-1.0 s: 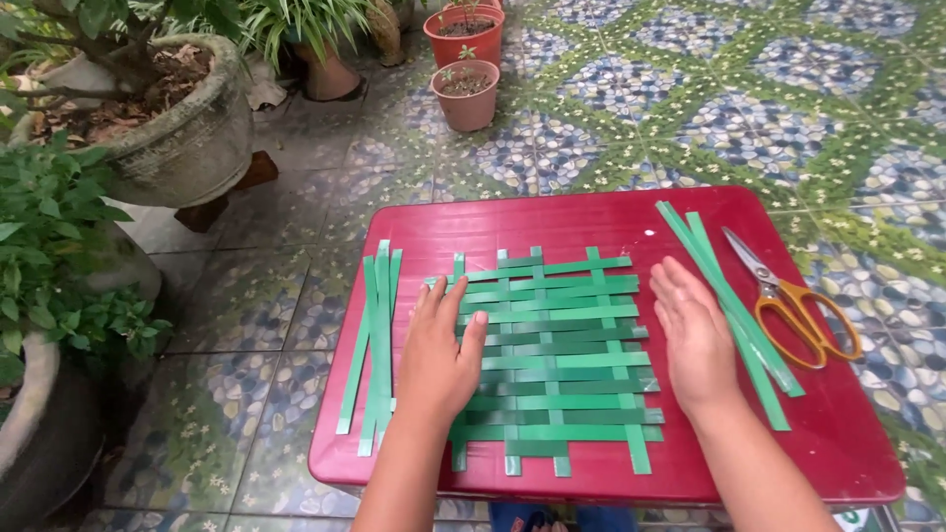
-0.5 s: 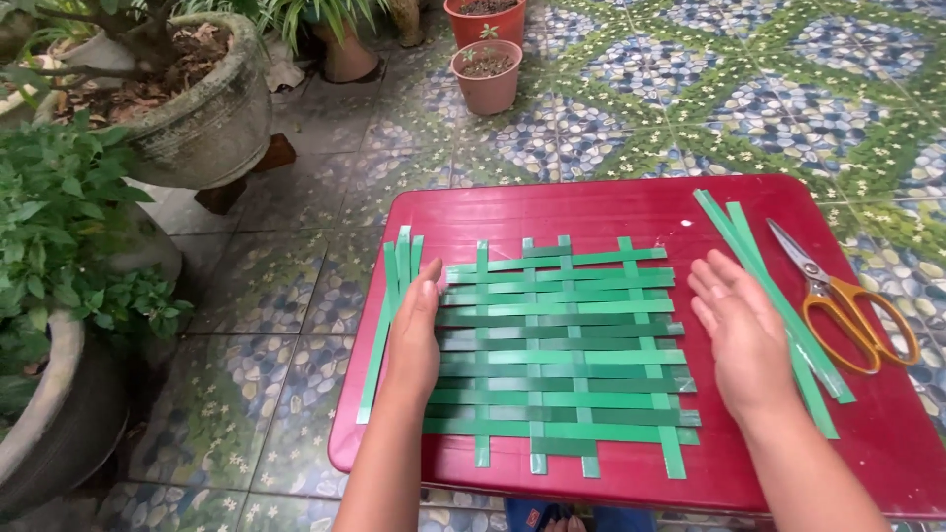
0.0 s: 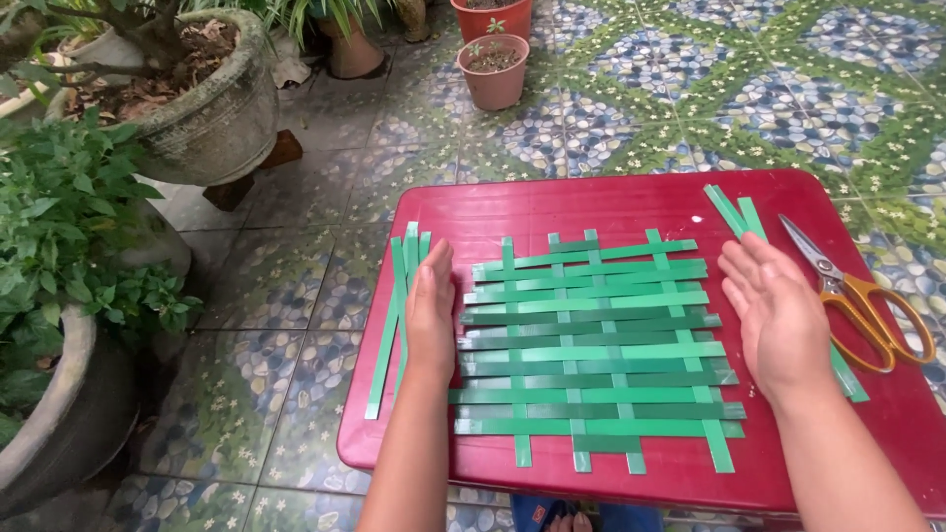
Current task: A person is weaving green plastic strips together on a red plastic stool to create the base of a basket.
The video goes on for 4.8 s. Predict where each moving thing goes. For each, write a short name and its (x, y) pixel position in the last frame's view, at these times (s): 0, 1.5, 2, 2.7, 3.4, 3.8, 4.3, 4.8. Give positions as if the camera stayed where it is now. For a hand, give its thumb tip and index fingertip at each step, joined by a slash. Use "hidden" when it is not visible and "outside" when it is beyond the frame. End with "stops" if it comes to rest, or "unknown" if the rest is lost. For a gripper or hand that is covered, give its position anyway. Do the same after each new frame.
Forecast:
left hand: (424, 269)/(442, 244) (445, 246)/(463, 224) (445, 246)/(463, 224) (497, 263)/(504, 258) (500, 276)/(498, 256) stops
right hand: (769, 270)/(748, 237) (749, 236)/(726, 213) (733, 236)/(717, 210) (665, 272)/(660, 255) (664, 273)/(660, 258) (660, 274)/(659, 257) (659, 274)/(661, 258) (667, 267)/(665, 259)

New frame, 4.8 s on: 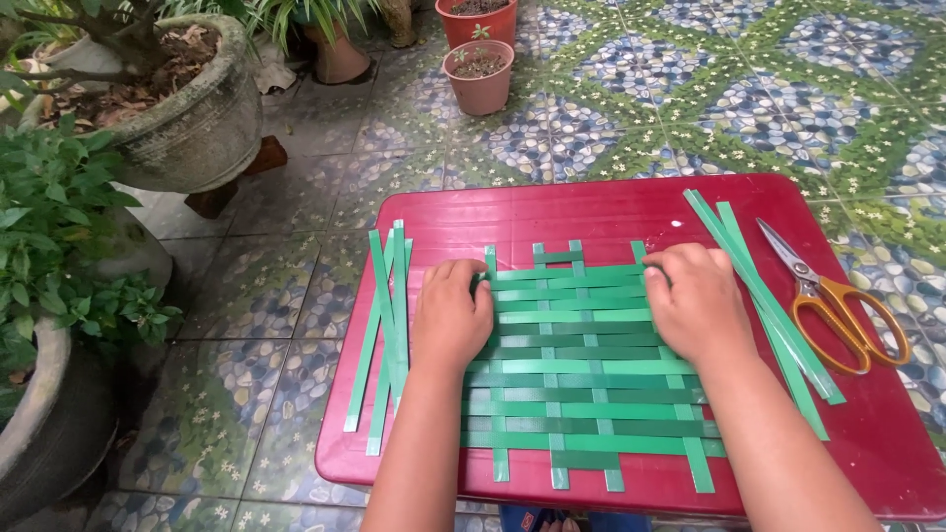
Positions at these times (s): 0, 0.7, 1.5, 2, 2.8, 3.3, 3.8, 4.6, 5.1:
left hand: (482, 285)/(483, 271) (430, 272)/(444, 244) (432, 271)/(450, 246) (442, 270)/(453, 245) (441, 273)/(454, 246) (434, 270)/(451, 244) (412, 327)/(379, 312) unknown
right hand: (649, 273)/(647, 264) (711, 259)/(691, 228) (707, 262)/(684, 230) (710, 258)/(686, 230) (723, 261)/(694, 226) (724, 258)/(693, 226) (806, 268)/(786, 225) (746, 317)/(726, 294) (642, 353)/(630, 320)

